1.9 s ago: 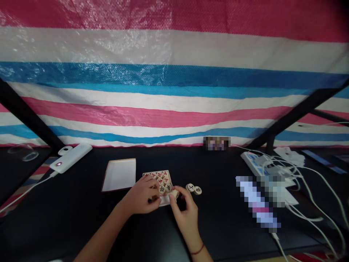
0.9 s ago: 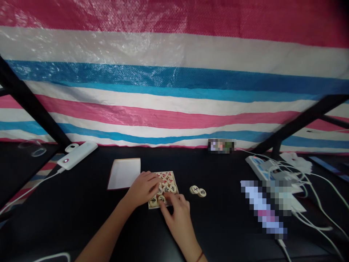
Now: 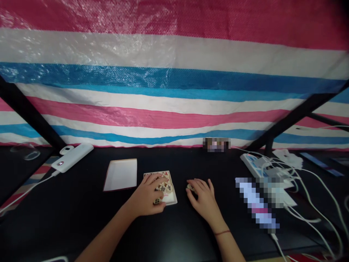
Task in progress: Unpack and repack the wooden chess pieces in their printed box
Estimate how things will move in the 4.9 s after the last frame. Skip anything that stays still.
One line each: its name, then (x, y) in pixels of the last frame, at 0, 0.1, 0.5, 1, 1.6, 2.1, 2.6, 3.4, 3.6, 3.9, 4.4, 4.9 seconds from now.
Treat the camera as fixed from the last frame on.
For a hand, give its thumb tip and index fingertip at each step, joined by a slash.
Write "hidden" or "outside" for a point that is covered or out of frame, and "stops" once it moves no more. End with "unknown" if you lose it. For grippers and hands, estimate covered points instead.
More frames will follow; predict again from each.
box tray of chess pieces: (160, 188) (160, 188) (160, 188) (160, 188) (160, 188) (160, 188) (160, 188) (159, 186) (159, 180) stops
wooden chess piece, black character: (190, 187) (191, 187) (177, 184) (165, 192) stops
wooden chess piece, black character: (189, 188) (190, 188) (181, 187) (175, 183) (178, 183) (167, 198) hidden hidden hidden hidden hidden hidden
wooden chess piece, black character: (199, 191) (199, 191) (199, 191) (199, 191) (199, 191) (199, 191) (201, 192) (186, 193) (180, 191) (178, 188) (179, 185) (173, 185)
left hand: (163, 202)/(162, 201) (163, 201)/(162, 202) (166, 198)/(169, 185) (162, 198)/(168, 193) (164, 206)/(168, 198) (155, 197)/(163, 195) (166, 201)/(171, 196) (168, 204)/(169, 193) (167, 195)/(170, 186) (168, 193)/(167, 179) (169, 198)/(170, 185) (165, 191)/(164, 175)
right hand: (189, 189)/(186, 183) (190, 189)/(186, 182) (177, 187)/(177, 181) (173, 184)/(173, 180) (177, 184)/(176, 180) (161, 205)/(165, 196) (194, 184)/(198, 180) (179, 189)/(178, 189) (173, 187)/(171, 185) (170, 183)/(169, 181) (173, 183)/(173, 178) (168, 185)/(169, 182)

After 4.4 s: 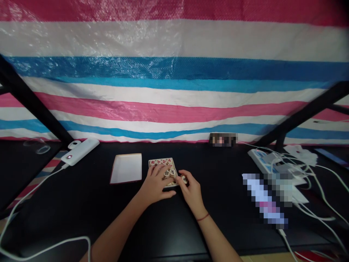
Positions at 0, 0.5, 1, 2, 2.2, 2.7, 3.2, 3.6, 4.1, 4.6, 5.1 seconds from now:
printed chess box lid: (127, 168) (127, 168) (127, 168) (132, 155) (153, 148) (160, 171) (163, 171) (163, 171) (163, 172) (162, 169) (160, 169)
wooden chess piece, black character: (184, 179) (178, 179) (177, 181) (175, 179) stops
left hand: (174, 191)/(174, 179) (170, 185)/(169, 170) (168, 187)/(170, 171) (138, 159)/(138, 163) (137, 147)/(140, 151) (151, 160)/(150, 157) (151, 161)/(150, 161) (150, 161)/(149, 159) (151, 166)/(148, 160) (152, 167)/(150, 158) (141, 157)/(140, 160)
right hand: (178, 177)/(178, 172) (173, 178)/(174, 176) (175, 182)/(174, 180) (181, 178)/(180, 175) (177, 170)/(181, 160) (173, 167)/(173, 158) (176, 166)/(174, 158) (175, 164)/(173, 159) (174, 169)/(172, 160) (174, 171)/(173, 162) (175, 161)/(173, 164)

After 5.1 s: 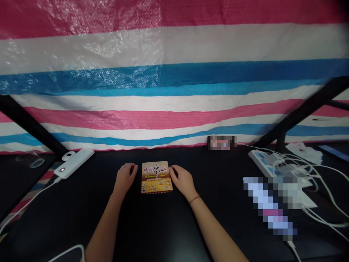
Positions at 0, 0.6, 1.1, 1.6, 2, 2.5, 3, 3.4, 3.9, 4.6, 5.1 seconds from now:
printed chess box lid: (156, 177) (156, 177) (156, 177) (156, 177) (156, 177) (160, 177) (150, 173) (130, 180) (125, 181) stops
left hand: (136, 166)/(136, 168) (137, 167)/(136, 172) (137, 167)/(136, 171) (140, 168)/(141, 171) (143, 167)/(145, 165) (149, 173)/(149, 166) (140, 168)/(145, 159) (124, 179)/(123, 168) (145, 161)/(147, 156) (171, 154)/(174, 147) (173, 155)/(179, 153)
right hand: (171, 168)/(169, 171) (174, 166)/(173, 170) (174, 167)/(172, 170) (174, 171)/(172, 174) (174, 174)/(171, 176) (176, 171)/(174, 174) (157, 167)/(152, 165) (131, 168)/(124, 170) (178, 168)/(175, 168) (175, 169)/(172, 168) (175, 170)/(172, 170)

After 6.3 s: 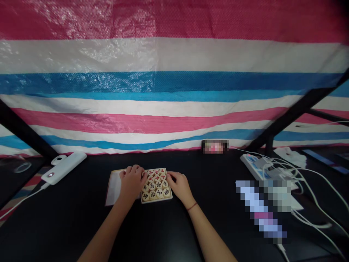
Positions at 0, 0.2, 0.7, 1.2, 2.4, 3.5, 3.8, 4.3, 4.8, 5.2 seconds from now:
left hand: (145, 172)/(143, 173) (146, 173)/(145, 173) (146, 174)/(146, 171) (145, 173)/(147, 172) (143, 172)/(147, 168) (140, 172)/(142, 171) (142, 174)/(141, 175) (143, 173)/(141, 175) (144, 172)/(146, 171) (155, 177)/(156, 178)
right hand: (168, 175)/(164, 175) (168, 174)/(164, 175) (168, 174)/(164, 175) (168, 174)/(165, 179) (170, 173)/(169, 166) (168, 176)/(164, 178) (169, 177)/(165, 178) (168, 177)/(165, 178) (170, 175)/(166, 174) (158, 185)/(154, 177)

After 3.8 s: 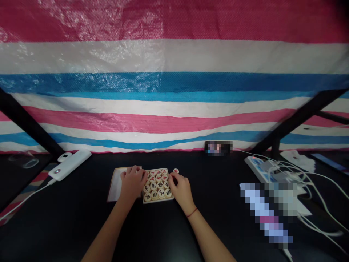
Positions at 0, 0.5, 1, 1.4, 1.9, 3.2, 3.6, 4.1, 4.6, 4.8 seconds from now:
wooden chess piece, red character: hidden hidden hidden (161, 179) (176, 169) stops
left hand: (145, 173)/(144, 174) (146, 172)/(144, 174) (147, 171)/(149, 170) (158, 177)/(159, 177) (151, 173)/(153, 172) (148, 172)/(150, 171) (148, 173)/(151, 173) (151, 172)/(149, 174) (153, 173)/(152, 175) (154, 172)/(154, 169)
right hand: (172, 177)/(167, 178) (171, 177)/(168, 178) (173, 175)/(169, 174) (161, 184)/(158, 177) (178, 171)/(176, 169) (176, 172)/(174, 169) (176, 172)/(175, 169) (165, 174)/(166, 171) (166, 174)/(166, 173) (164, 177)/(166, 170)

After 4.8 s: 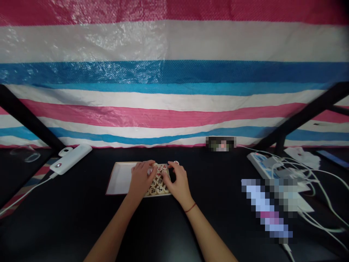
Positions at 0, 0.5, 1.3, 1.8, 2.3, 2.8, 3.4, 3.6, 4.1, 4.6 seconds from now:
wooden chess piece, red character: (154, 167) (162, 171) (181, 165) (180, 166) (180, 166) (180, 166) hidden hidden hidden hidden
wooden chess piece, red character: hidden hidden (151, 168) (162, 175) (186, 164) (181, 164) stops
left hand: (155, 167)/(155, 164) (161, 171)/(162, 169) (156, 170)/(154, 164) (159, 178)/(166, 166) (157, 175)/(160, 167) (156, 174)/(160, 168) (153, 168)/(152, 171) (157, 168)/(155, 171) (159, 168)/(158, 169) (163, 174)/(165, 170)
right hand: (165, 172)/(167, 165) (164, 175)/(162, 170) (181, 167)/(182, 164) (161, 180)/(161, 173) (186, 167)/(186, 164) (181, 167)/(181, 165) (166, 171)/(167, 166) (166, 171)/(165, 163) (168, 170)/(165, 163) (165, 176)/(163, 169)

